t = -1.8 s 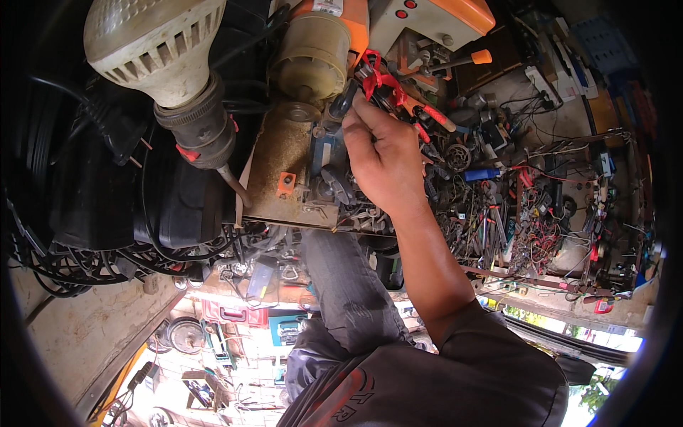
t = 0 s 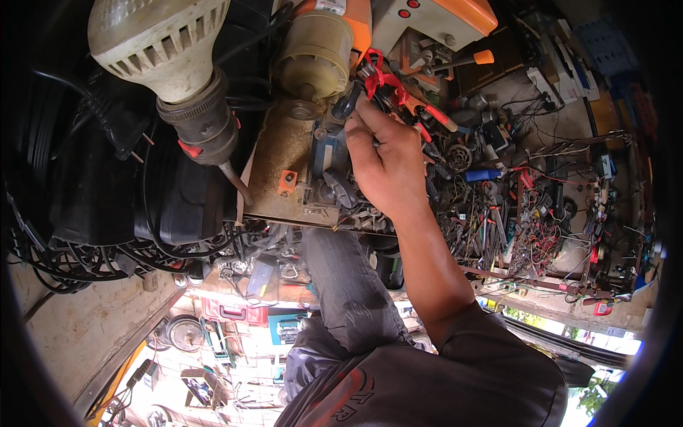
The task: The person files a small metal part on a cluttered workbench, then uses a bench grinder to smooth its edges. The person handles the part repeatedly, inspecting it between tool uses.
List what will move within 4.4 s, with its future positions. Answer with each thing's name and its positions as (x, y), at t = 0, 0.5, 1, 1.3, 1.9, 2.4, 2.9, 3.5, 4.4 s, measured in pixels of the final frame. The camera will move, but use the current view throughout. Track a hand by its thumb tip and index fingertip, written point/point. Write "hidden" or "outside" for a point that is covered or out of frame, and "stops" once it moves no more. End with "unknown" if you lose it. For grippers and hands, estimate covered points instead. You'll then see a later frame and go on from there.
blue clamp carriage with black knobs: (331, 155) (330, 161) (327, 172) (350, 164) (345, 164) (339, 159) (338, 165) (348, 171) (360, 157)
right hand: (353, 126)/(353, 114) (346, 126)/(347, 113) (324, 90)/(350, 104) (369, 100)/(372, 110) (380, 114)/(375, 124) (369, 118)/(359, 127) (369, 116)/(366, 126) (370, 102)/(372, 109) (374, 139)/(379, 132)

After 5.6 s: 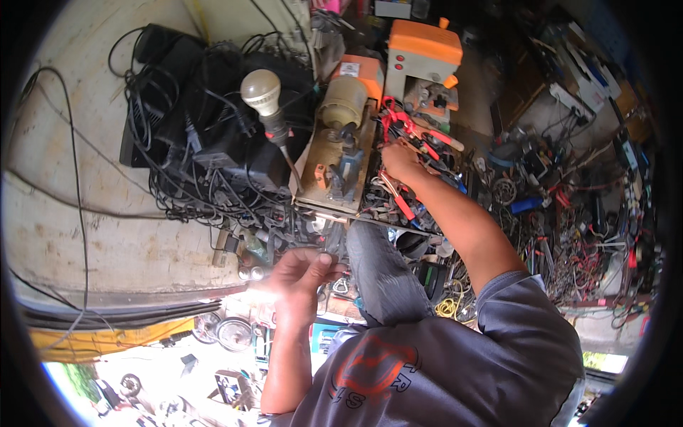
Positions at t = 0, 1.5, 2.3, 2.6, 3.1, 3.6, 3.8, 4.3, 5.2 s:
small silver metal key: (337, 267) (307, 177) hidden hidden hidden hidden hidden (341, 303) (330, 334)
thin metal hand file: hidden (378, 191) (394, 225) (389, 222) (387, 223) (380, 221) (392, 209) (328, 293) (340, 252)
left hand: (323, 256)/(321, 258) (311, 181)/(307, 186) (326, 143)/(325, 146) (328, 139)/(327, 144) (323, 138)/(323, 142) (319, 137)/(319, 142) (338, 189)/(334, 187) (340, 312)/(347, 311) (323, 338)/(338, 348)
right hand: (391, 158)/(390, 158) (382, 194)/(387, 189) (424, 229)/(427, 227) (417, 231)/(421, 228) (411, 235)/(414, 231) (406, 232)/(410, 228) (404, 217)/(406, 229) (347, 293)/(339, 280) (352, 277)/(356, 277)

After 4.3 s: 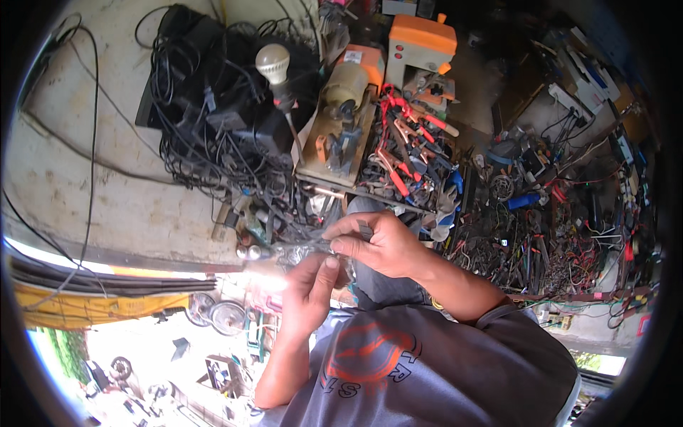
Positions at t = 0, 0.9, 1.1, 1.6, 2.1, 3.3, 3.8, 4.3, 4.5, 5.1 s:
small silver metal key: (332, 254) (318, 279) (314, 271) (310, 263) (312, 264) (318, 261) (317, 259) (317, 258) (318, 260) (318, 237)
thin metal hand file: (320, 242) (332, 195) (334, 207) (315, 245) (312, 256) (326, 270) (331, 193) (320, 246) (313, 251) (311, 230)
left hand: (331, 261)/(338, 265) (312, 280)/(325, 297) (309, 276)/(316, 300) (309, 276)/(312, 301) (308, 274)/(312, 296) (320, 274)/(327, 284) (337, 288)/(341, 298) (315, 269)/(319, 292) (318, 268)/(323, 280) (301, 247)/(312, 278)
right hand: (338, 242)/(331, 232) (342, 219)/(347, 222) (338, 244)/(343, 240) (335, 251)/(339, 247) (335, 241)/(340, 237) (342, 266)/(355, 262) (337, 211)/(344, 207) (335, 233)/(336, 225) (341, 236)/(346, 229) (319, 238)/(319, 237)

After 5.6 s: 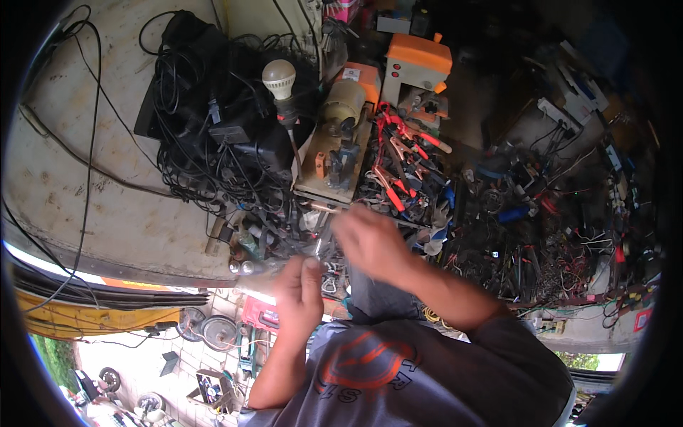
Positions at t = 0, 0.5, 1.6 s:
left hand: (310, 260)/(318, 275) (304, 271)/(315, 288) (290, 352)/(301, 357)
right hand: (341, 230)/(341, 221) (319, 156)/(334, 160) (280, 286)/(293, 286)

